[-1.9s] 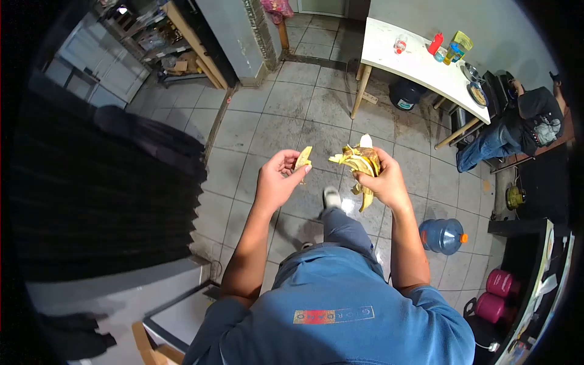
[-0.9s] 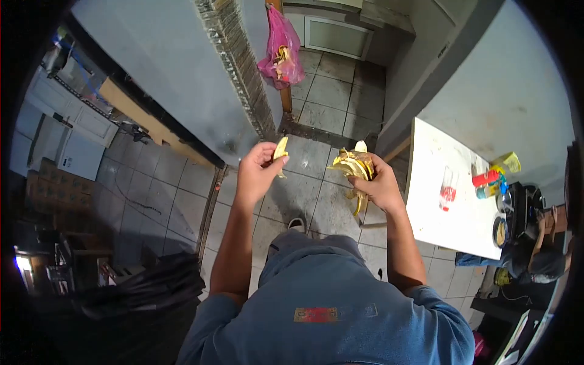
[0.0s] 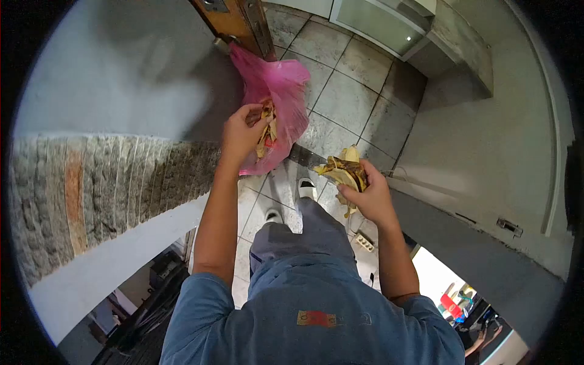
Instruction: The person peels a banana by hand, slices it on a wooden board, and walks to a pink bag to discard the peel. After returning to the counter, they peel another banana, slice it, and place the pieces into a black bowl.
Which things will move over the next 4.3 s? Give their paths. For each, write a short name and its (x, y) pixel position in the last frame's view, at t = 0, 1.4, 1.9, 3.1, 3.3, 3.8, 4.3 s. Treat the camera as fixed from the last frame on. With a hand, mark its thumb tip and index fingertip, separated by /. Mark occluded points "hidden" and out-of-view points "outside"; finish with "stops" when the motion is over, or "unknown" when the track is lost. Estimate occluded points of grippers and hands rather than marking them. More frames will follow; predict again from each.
bunch of banana peels: (345, 172) (255, 112) (248, 121) (251, 150) (251, 150) hidden hidden
pink plastic bag: (276, 108) (263, 104) (259, 107) (230, 171) (230, 171) hidden hidden
left hand: (269, 118)/(261, 110) (238, 170)/(241, 171) (236, 172)/(239, 174) (174, 324)/(174, 316) (189, 360)/(189, 355) outside outside
right hand: (341, 186)/(348, 163) (248, 123)/(265, 98) (248, 134)/(249, 126) (167, 290)/(167, 286) (166, 333)/(169, 331) outside outside

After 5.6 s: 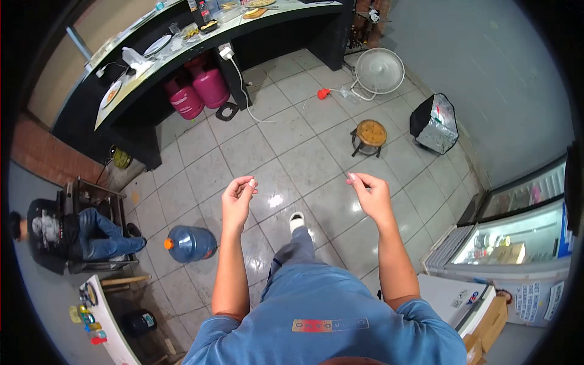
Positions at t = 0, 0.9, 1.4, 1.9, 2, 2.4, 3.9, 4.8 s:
right hand: (351, 180)/(351, 175) (317, 22)/(310, 21) (290, 14)/(294, 13) (287, 14)/(292, 9) (287, 16)/(292, 9) (297, 20)/(300, 15) (273, 10)/(275, 10) (274, 10)/(277, 13)

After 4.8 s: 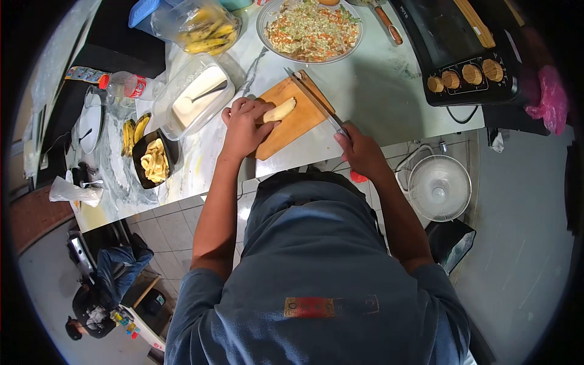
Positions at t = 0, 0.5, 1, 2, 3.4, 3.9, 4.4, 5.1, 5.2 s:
left hand: (275, 126)/(271, 109) (285, 125)/(283, 106) stops

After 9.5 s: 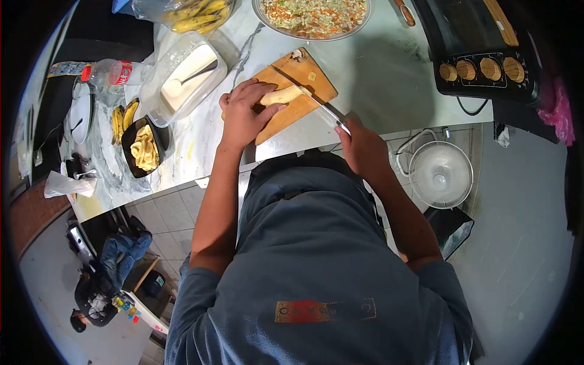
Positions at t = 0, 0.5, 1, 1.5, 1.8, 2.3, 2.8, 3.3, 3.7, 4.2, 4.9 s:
large steel knife: (316, 100) (326, 96) (314, 99) (310, 98) (311, 99) (311, 99) (312, 100) (313, 99) (319, 100) (313, 83) (193, 108)
peeled banana: (277, 97) (278, 96) (277, 96) (277, 96) (277, 96) (276, 96) (276, 96) (276, 96) (277, 95) (266, 90) (266, 90)
left hand: (282, 108)/(273, 91) (283, 108)/(275, 91) (283, 107)/(273, 90) (282, 107)/(274, 90) (281, 107)/(273, 90) (282, 108)/(274, 90) (282, 108)/(274, 90) (282, 108)/(274, 91) (283, 107)/(273, 91) (266, 104)/(256, 87) (143, 164)/(138, 162)
right hand: (338, 129)/(347, 129) (353, 131)/(360, 134) (339, 129)/(345, 129) (337, 130)/(345, 131) (336, 131)/(345, 130) (335, 131)/(344, 129) (335, 129)/(343, 127) (339, 129)/(346, 127) (345, 134)/(353, 136) (345, 113)/(355, 114) (227, 115)/(236, 103)

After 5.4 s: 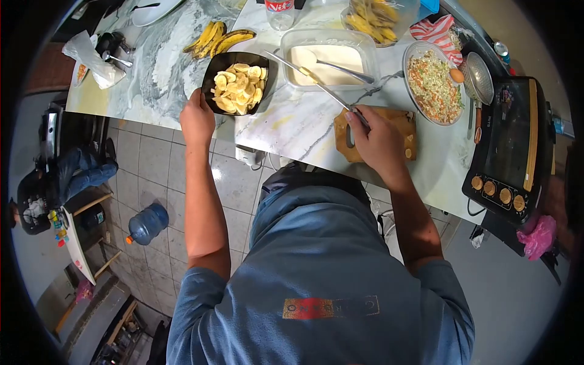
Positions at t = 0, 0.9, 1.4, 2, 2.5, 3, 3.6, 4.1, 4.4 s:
large steel knife: (321, 85) (361, 124) (341, 131) (349, 129) (353, 131) (350, 130) (380, 122) (427, 152) (410, 157)
black bowl of banana slices: (237, 84) (308, 125) (320, 129) stops
left hand: (201, 95)/(202, 89) (271, 126)/(265, 120) (324, 130)/(306, 99) (335, 143)/(337, 106) (336, 139)/(336, 100) (336, 141)/(331, 105) (333, 135)/(333, 107) (389, 146)/(396, 129) (385, 150)/(390, 130)
right hand: (349, 115)/(355, 117) (389, 148)/(393, 139) (362, 154)/(370, 141) (370, 154)/(377, 142) (376, 157)/(383, 144) (374, 156)/(380, 142) (399, 157)/(405, 147) (431, 188)/(427, 186) (417, 192)/(411, 194)

